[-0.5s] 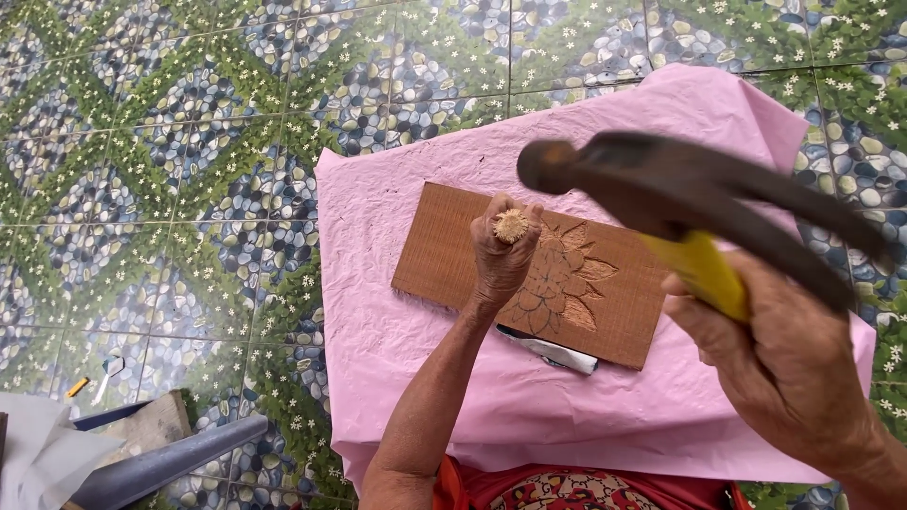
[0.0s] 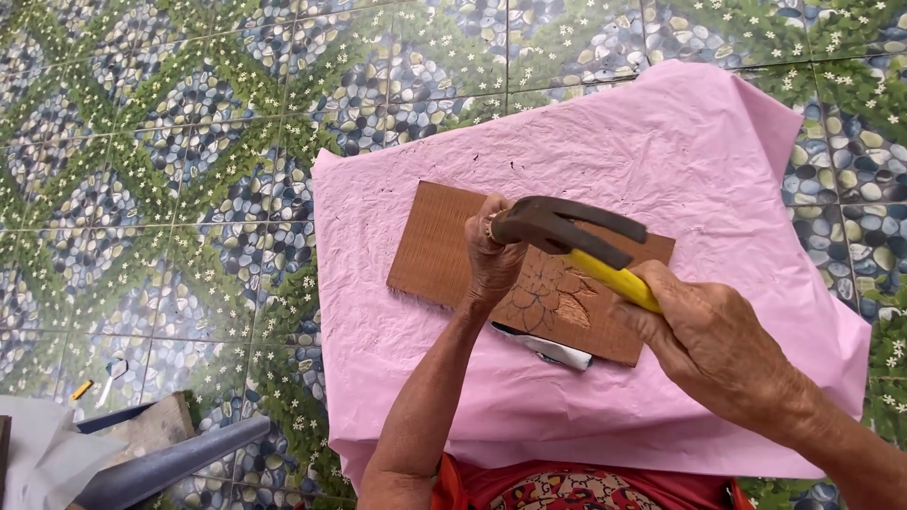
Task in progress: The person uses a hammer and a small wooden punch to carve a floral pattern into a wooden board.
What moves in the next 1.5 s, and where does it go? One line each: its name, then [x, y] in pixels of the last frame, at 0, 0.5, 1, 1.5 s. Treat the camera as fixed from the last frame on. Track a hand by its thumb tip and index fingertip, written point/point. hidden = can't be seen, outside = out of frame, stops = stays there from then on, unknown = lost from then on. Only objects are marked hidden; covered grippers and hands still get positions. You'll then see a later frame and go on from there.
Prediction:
claw hammer with yellow handle: [588, 259] [597, 245] [588, 248] [653, 271]
small wooden punch: [495, 228] [503, 231] [502, 235] [466, 229]
left hand: [542, 226]/[526, 228] [545, 229]/[533, 212] [547, 233]/[534, 219] [499, 210]/[493, 223]
right hand: [622, 314]/[625, 294] [631, 304]/[636, 294] [632, 302]/[650, 293] [658, 339]/[649, 335]

